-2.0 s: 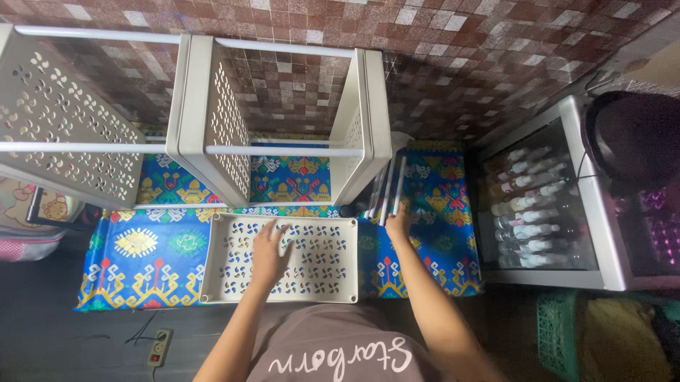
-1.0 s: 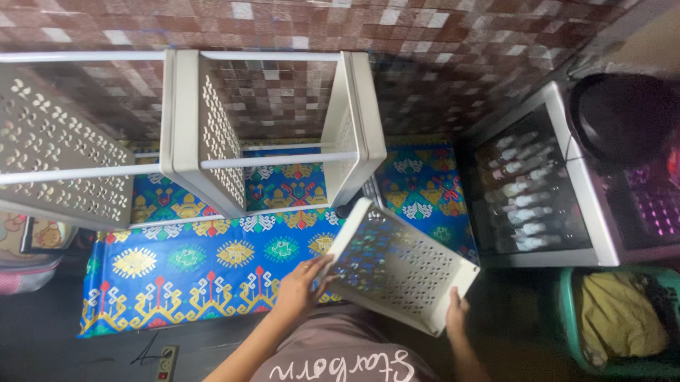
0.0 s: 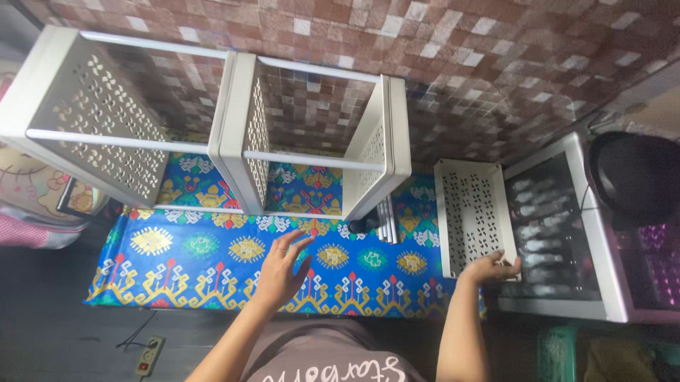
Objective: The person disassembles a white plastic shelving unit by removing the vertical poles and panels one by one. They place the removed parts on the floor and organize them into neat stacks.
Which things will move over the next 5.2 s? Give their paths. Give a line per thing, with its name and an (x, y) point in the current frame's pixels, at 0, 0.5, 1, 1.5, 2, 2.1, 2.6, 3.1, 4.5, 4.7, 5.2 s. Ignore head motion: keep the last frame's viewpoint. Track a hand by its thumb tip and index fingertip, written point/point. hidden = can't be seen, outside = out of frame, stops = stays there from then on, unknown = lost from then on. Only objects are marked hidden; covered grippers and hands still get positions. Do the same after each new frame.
white plastic shelving unit: (234, 133) (231, 126) (228, 123) (217, 127) (233, 176) (232, 185) (226, 194) (231, 177) (238, 179) (243, 176) (249, 177)
white perforated tray: (377, 149) (380, 135) (379, 144) (377, 156) (386, 236) (386, 242) (383, 262) (382, 263) (378, 278) stops
white plastic pole: (319, 70) (319, 70) (319, 70) (319, 70) (319, 70) (319, 70) (319, 70) (319, 70) (325, 176) stops
white plastic pole: (313, 160) (307, 152) (304, 159) (297, 172) (286, 260) (280, 270) (277, 287) (311, 287) stops
left hand: (314, 255)/(315, 233) (380, 167)/(374, 156) (368, 172)/(373, 166) (367, 195)/(375, 177) (353, 305)/(353, 296) (349, 317)/(349, 305) (354, 331)/(338, 315) (389, 205)/(401, 178) (402, 221)/(394, 222) (406, 218)/(392, 219) (397, 221)/(384, 221)
right hand: (505, 243)/(516, 247) (388, 169)/(386, 151) (343, 242)/(355, 222) (372, 209)/(376, 194) (356, 312)/(368, 279) (352, 322)/(365, 296) (385, 335)/(383, 316) (400, 212)/(413, 186) (399, 229)/(412, 206) (400, 230)/(409, 207) (400, 231)/(405, 210)

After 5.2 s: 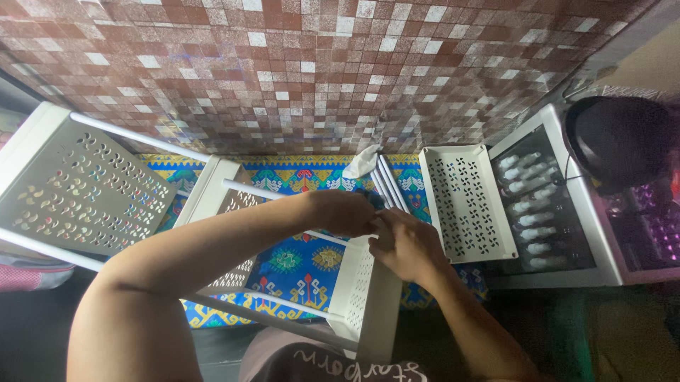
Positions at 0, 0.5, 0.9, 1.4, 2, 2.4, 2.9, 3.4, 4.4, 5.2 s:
white plastic shelving unit: (212, 212) (213, 215) (216, 214) (209, 240) (226, 215) (226, 215) (205, 221) (204, 216) (222, 243) (225, 237)
white perforated tray: (368, 292) (364, 292) (367, 291) (373, 287) (376, 280) (376, 280) (391, 262) (348, 214) (353, 228) (358, 235)
white plastic pole: (297, 202) (291, 207) (296, 202) (301, 212) (370, 104) (408, 193) (383, 179) stops
white plastic pole: (324, 237) (324, 237) (324, 237) (324, 237) (324, 237) (324, 237) (324, 237) (324, 237) (324, 237) (274, 148)
left hand: (371, 232)/(361, 233) (370, 229)/(345, 230) (370, 230)/(361, 225) (366, 228)/(336, 228) (421, 230)/(455, 187) (248, 238)/(212, 181) (225, 257)/(184, 236) (238, 309)/(211, 311) (298, 178)/(288, 151) (333, 157)/(334, 151)
right hand: (370, 243)/(374, 221) (367, 243)/(376, 217) (372, 242)/(382, 213) (371, 244)/(375, 218) (435, 184)/(437, 179) (404, 230)/(410, 237) (451, 193)/(403, 210) (382, 244)/(374, 251) (336, 173)/(341, 144) (335, 167)/(337, 144)

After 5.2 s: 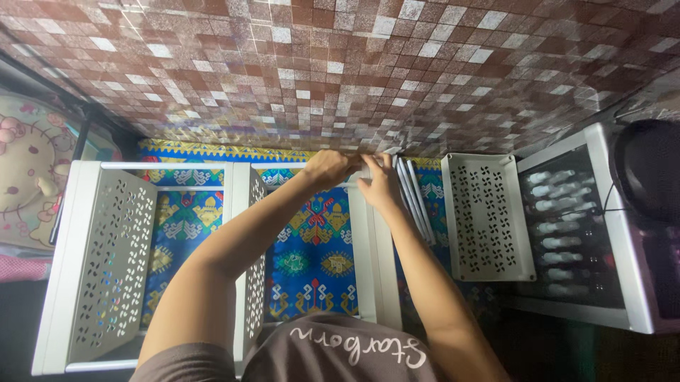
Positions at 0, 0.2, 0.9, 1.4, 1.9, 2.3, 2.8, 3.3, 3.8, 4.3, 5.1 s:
white plastic shelving unit: (239, 255) (234, 266) (203, 259) (215, 283) (209, 280) (213, 273) (231, 250) (225, 256) (202, 272) (187, 293) (191, 307)
white perforated tray: (377, 255) (373, 266) (389, 244) (389, 288) (390, 282) (393, 284) (395, 288) (391, 303) (384, 303) (386, 301) (391, 312)
white plastic pole: (303, 166) (300, 180) (287, 321) (282, 377) outside outside outside stops
white plastic pole: (330, 236) (330, 236) (330, 236) (330, 236) (330, 236) (330, 236) (330, 236) (337, 231) (312, 232) (301, 246) (302, 263)
left hand: (357, 170)/(357, 162) (358, 182)/(359, 172) (368, 326)/(383, 298) outside/(350, 375) (351, 381)/(351, 369) outside (395, 220)/(391, 192) (402, 241)/(397, 228) (391, 251)/(386, 242) (390, 253)/(378, 241) (390, 279)/(371, 265)
right hand: (358, 181)/(363, 156) (358, 186)/(363, 165) (375, 298)/(398, 284) outside/(384, 378) (393, 368)/(383, 362) (393, 378)/(380, 366) (407, 241)/(416, 219) (401, 250)/(401, 226) (389, 257)/(389, 232) (387, 264)/(391, 233) (394, 284)/(394, 263)

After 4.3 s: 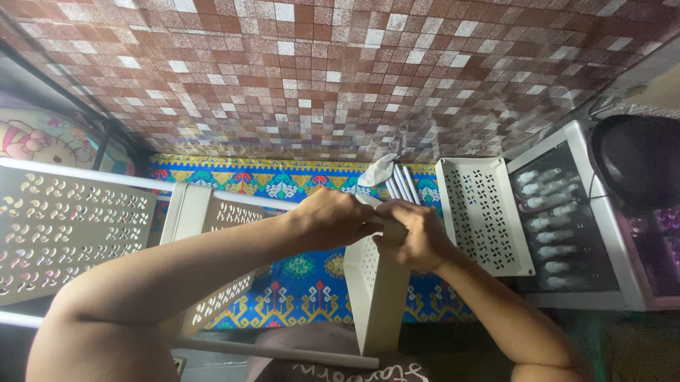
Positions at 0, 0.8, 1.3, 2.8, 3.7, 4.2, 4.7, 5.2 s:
white plastic shelving unit: (191, 260) (194, 271) (176, 277) (189, 225) (176, 209) (179, 210) (173, 213) (171, 246)
white perforated tray: (377, 278) (382, 286) (400, 288) (488, 222) (476, 221) stops
white plastic pole: (276, 352) (276, 352) (276, 352) (276, 352) (349, 254) (440, 195) (422, 210) (413, 209)
white plastic pole: (292, 207) (294, 228) (287, 221) (345, 154) (345, 154) (345, 154) (345, 154) (364, 180)
left hand: (379, 229)/(368, 221) (379, 255)/(363, 244) (385, 240)/(368, 233) (198, 270)/(187, 198) (263, 274)/(240, 262) (264, 279)/(233, 264) (264, 253)/(236, 242) (273, 303)/(247, 290)
right hand: (376, 241)/(380, 213) (382, 258)/(381, 236) (422, 270)/(406, 244) (531, 228)/(539, 219) (299, 264)/(297, 254) (459, 213)/(462, 211) (422, 226)/(439, 216) (303, 183)/(308, 174)

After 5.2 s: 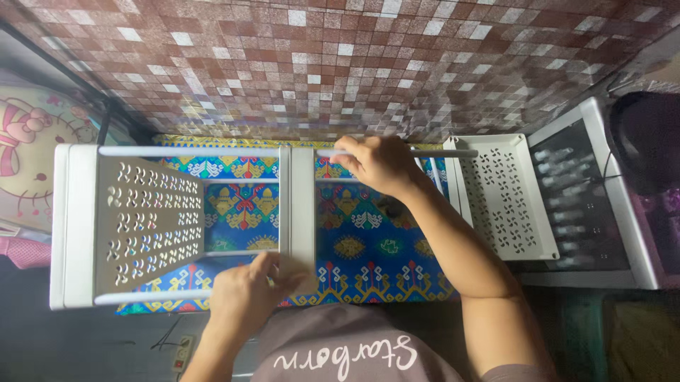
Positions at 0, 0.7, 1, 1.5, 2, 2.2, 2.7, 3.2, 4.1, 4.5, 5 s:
white plastic shelving unit: (197, 223) (228, 194) (221, 188) (226, 194) (228, 193) (226, 194) (229, 193) (201, 188) (221, 168) stops
white plastic pole: (397, 153) (373, 254) (371, 259) (376, 260) (383, 220) (436, 188) (448, 186) (459, 188) stops
white plastic pole: (345, 180) (345, 180) (345, 180) (345, 180) (345, 180) (345, 180) (345, 180) (345, 180) (416, 223) (426, 222) (422, 228)
left hand: (302, 279)/(275, 267) (296, 290)/(291, 285) (305, 219)/(285, 193) (314, 210)/(297, 182) (315, 210)/(286, 182) (314, 209)/(281, 185) (315, 209)/(287, 199) (314, 247)/(294, 235) (319, 265)/(326, 247) (330, 195)/(336, 159) (327, 194)/(335, 159)
right hand: (330, 157)/(334, 147) (325, 265)/(324, 255) (317, 271)/(320, 265) (313, 271)/(319, 267) (379, 227)/(383, 223) (460, 183)/(461, 180) (452, 212)/(457, 202) (449, 197)/(489, 187) (363, 229)/(360, 212) (343, 228)/(347, 223) (348, 231)/(351, 216)

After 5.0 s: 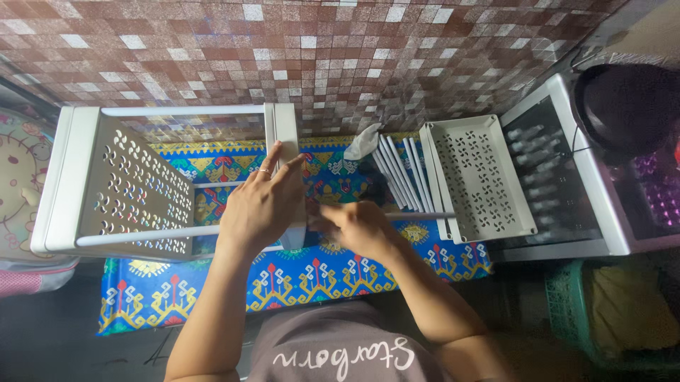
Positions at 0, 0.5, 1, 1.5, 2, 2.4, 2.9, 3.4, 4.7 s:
white plastic shelving unit: (183, 180) (178, 183) (175, 177) (207, 230) (227, 257) (230, 262) (222, 241) (228, 258) (243, 217)
white plastic pole: (388, 216) (432, 147) (421, 171) stops
left hand: (294, 192)/(298, 156) (297, 196)/(301, 174) (284, 197)/(272, 172) (291, 287)/(282, 271) (308, 338)/(305, 323) (302, 338)/(301, 327) (304, 316)/(294, 306) (302, 341)/(297, 332) (244, 261)/(229, 249)
right hand: (322, 226)/(324, 212) (448, 166)/(455, 165) (413, 198)/(419, 183) (296, 271)/(296, 260) (325, 328)/(326, 323) (331, 333)/(324, 326) (324, 304)/(327, 298) (334, 333)/(317, 323) (322, 258)/(330, 245)

